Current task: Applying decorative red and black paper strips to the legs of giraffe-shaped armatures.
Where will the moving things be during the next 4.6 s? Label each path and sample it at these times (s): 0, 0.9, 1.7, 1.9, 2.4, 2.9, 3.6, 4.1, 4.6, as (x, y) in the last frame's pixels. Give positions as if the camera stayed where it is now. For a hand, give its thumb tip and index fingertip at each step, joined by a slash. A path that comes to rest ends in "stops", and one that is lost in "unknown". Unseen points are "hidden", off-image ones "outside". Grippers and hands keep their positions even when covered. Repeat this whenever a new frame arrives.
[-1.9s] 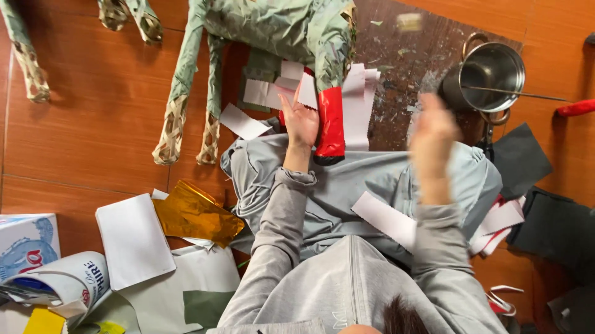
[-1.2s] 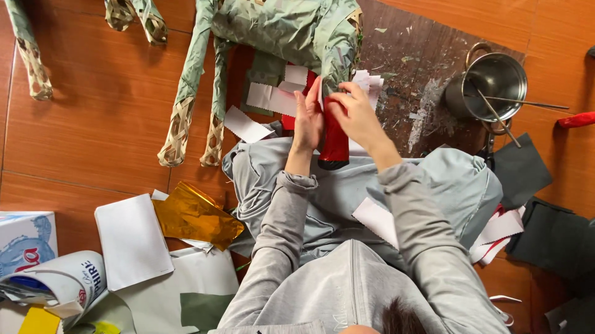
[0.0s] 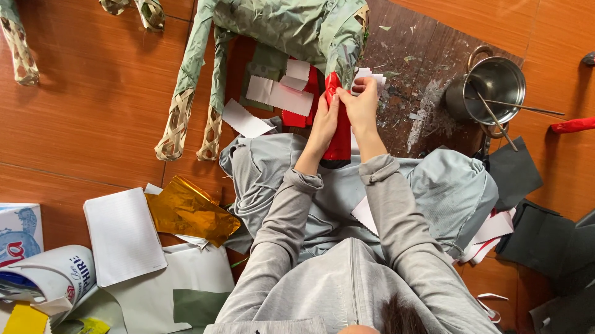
green paper-covered bamboo giraffe armature: (279, 23) (279, 23) (301, 25) (302, 40) (324, 36) (387, 7) (388, 1) stops
glossy red paper strip: (337, 121) (341, 119) (350, 119) (350, 122) (380, 92) (457, 59) (471, 53) stops
left hand: (334, 94)/(335, 86) (343, 97)/(322, 83) (273, 116)/(266, 97) (203, 152)/(179, 149) (215, 96)/(194, 87) (330, 107)/(317, 99) (339, 140)/(337, 133) (337, 139)/(337, 135) (332, 139)/(332, 135)
right hand: (339, 89)/(356, 81) (348, 88)/(363, 66) (368, 124)/(359, 115) (355, 146)/(343, 137) (388, 116)/(363, 118) (461, 104)/(448, 101) (524, 200)/(526, 203) (524, 203)/(528, 209) (507, 197)/(513, 202)

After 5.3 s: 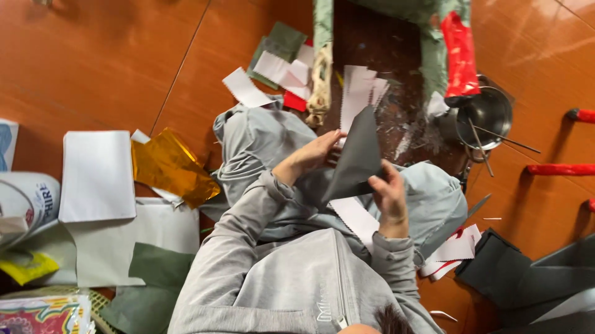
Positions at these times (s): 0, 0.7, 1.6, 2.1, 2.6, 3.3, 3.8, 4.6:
green paper-covered bamboo giraffe armature: (395, 9) (395, 9) (395, 9) (395, 9) (395, 9) (331, 52) (332, 51) (338, 54)
black paper square: (358, 158) (371, 130) (348, 125) (333, 110) (325, 103) (332, 117) (348, 121) (339, 118)
left hand: (339, 134)/(348, 138) (341, 129)/(337, 120) (314, 116)/(324, 115) (298, 111)/(317, 107) (322, 119)/(319, 108) (338, 101)/(329, 87) (344, 103)/(338, 88) (338, 98)/(341, 97)
right hand: (372, 178)/(367, 162) (401, 157)/(396, 134) (373, 140)/(372, 129) (345, 139)/(347, 129) (342, 97)/(349, 99) (339, 100)/(344, 101) (354, 143)/(355, 132) (344, 109)/(345, 95)

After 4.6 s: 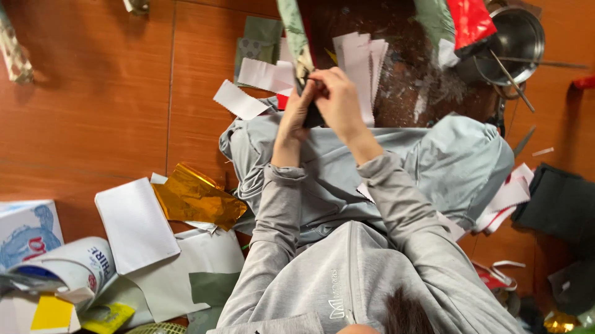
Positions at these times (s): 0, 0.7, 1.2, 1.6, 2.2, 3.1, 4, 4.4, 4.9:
green paper-covered bamboo giraffe armature: (296, 32) outside outside outside outside outside outside stops
black paper square: (311, 104) (303, 114) (313, 113) (307, 116) (305, 117) (310, 118) (316, 111) stops
long red paper strip with white back: (366, 192) (366, 192) (366, 192) (385, 209) (404, 197) (509, 133) (405, 102) (424, 107) (383, 102)
left hand: (309, 81)/(315, 76) (289, 85)/(297, 81) (295, 87)/(305, 77) (293, 90)/(299, 78) (295, 91)/(299, 81) (293, 92)/(306, 90) (269, 91)/(284, 94) (266, 96)/(292, 111) (284, 99)/(296, 92)
right hand: (317, 91)/(312, 76) (457, 125)/(461, 112) (403, 206)/(409, 195) (400, 198)/(406, 191) (430, 197)/(428, 188) (477, 54)/(475, 52) (333, 106)/(316, 94) (372, 113)/(366, 94) (319, 119)/(301, 104)

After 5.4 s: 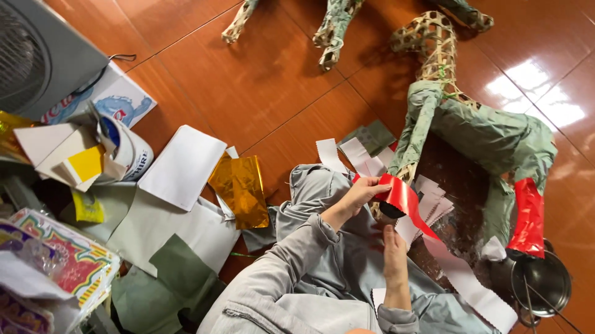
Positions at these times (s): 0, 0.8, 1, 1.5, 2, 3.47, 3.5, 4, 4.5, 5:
green paper-covered bamboo giraffe armature: (479, 135) (479, 135) (479, 135) (479, 135) (452, 165) (454, 170) (452, 170) (449, 165) (510, 178) (512, 176)
black paper square: (390, 210) (399, 212) (403, 217) (401, 225) (401, 226) hidden hidden (399, 229) (421, 229) (410, 236)
long red paper strip with white back: (428, 234) (440, 242) (445, 258) (452, 263) (458, 265) (459, 266) (458, 266) (450, 242) (429, 222) (381, 212)
left hand: (388, 185)/(392, 186) (389, 190)/(391, 194) (392, 194)/(391, 197) (395, 206)/(401, 195) (411, 210)/(411, 207) (402, 213)/(405, 215) (399, 209)/(405, 214) (400, 199)/(406, 198) (401, 219)/(399, 184) (369, 170)/(395, 176)
right hand: (391, 228)/(381, 229) (429, 201)/(416, 188) (431, 205)/(421, 193) (430, 216)/(428, 204) (422, 215)/(424, 206) (411, 214)/(434, 210) (412, 212)/(435, 209) (409, 196)/(408, 197) (437, 198)/(429, 194) (422, 208)/(416, 205)

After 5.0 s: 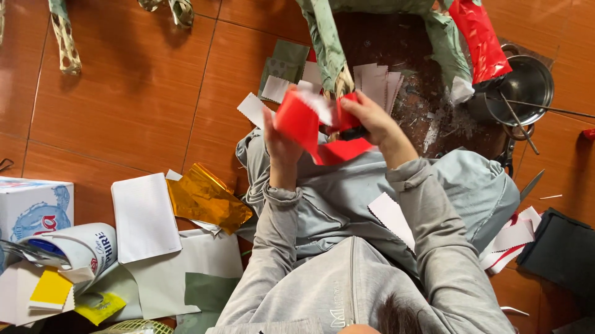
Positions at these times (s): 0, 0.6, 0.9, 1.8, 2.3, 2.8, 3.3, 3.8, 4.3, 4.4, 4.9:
green paper-covered bamboo giraffe armature: (381, 5) (376, 11) (374, 10) outside outside outside (346, 2) outside (330, 2) (328, 9) (331, 15)
black paper square: (351, 134) (339, 139) (335, 139) (324, 138) (323, 138) (322, 138) (328, 143) (331, 147) (308, 154) (309, 156) (314, 161)
long red paper strip with white back: (311, 135) (304, 133) (299, 129) (252, 110) (366, 59) (352, 87) (359, 99) (354, 109) (286, 41) (318, 34) (319, 114)
left hand: (267, 108)/(296, 89) (329, 162)/(325, 139) (292, 149)/(293, 138) (273, 97)/(283, 95) (339, 99)/(314, 79) (331, 108)/(317, 91) (333, 115)/(320, 93) (322, 121)/(293, 102) (307, 55)/(293, 27) (343, 77)/(333, 34) (316, 115)/(290, 99)
right hand: (343, 99)/(339, 97) (332, 106)/(331, 96) (328, 106)/(326, 100) (315, 108)/(323, 96) (345, 95)/(334, 92) (338, 97)/(336, 98) (319, 90)/(314, 96) (321, 92)/(312, 100) (297, 123)/(301, 106) (306, 118)/(308, 106) (328, 116)/(326, 129)

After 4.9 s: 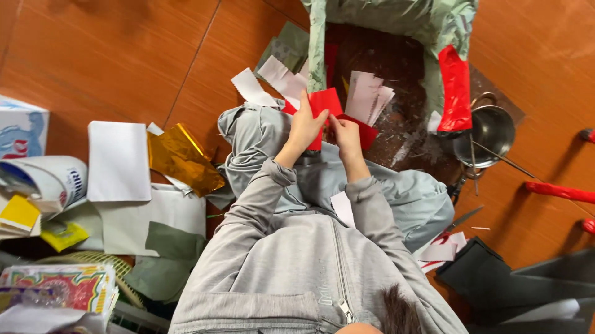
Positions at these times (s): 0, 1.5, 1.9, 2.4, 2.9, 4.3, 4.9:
green paper-covered bamboo giraffe armature: (386, 17) (379, 16) (378, 11) outside (374, 2) (384, 30) (379, 28)
wooden glue brush: (473, 164) (473, 164) (473, 164) (473, 164) (473, 164) (473, 164) (486, 168)
black paper square: (311, 155) (303, 159) (305, 160) (304, 154) (297, 156) (303, 176) (302, 170)
long red paper strip with white back: (327, 109) (327, 88) (317, 89) (302, 81) (313, 68) (306, 128) (306, 125)
glossy red paper strip: (455, 90) (455, 90) (455, 90) (455, 90) (455, 90) (452, 120) (449, 115)
left hand: (326, 110)/(304, 86) (318, 91)/(297, 68) (317, 102)/(301, 80) (290, 30)/outside (313, 70)/(296, 59) (310, 85)/(306, 66) (304, 76)/(307, 61)
right hand: (334, 113)/(329, 125) (328, 94)/(323, 98) (313, 82)/(312, 85) (308, 65)/(307, 62) (320, 69)/(315, 68) (420, 154)/(435, 145) (463, 194)/(464, 183)

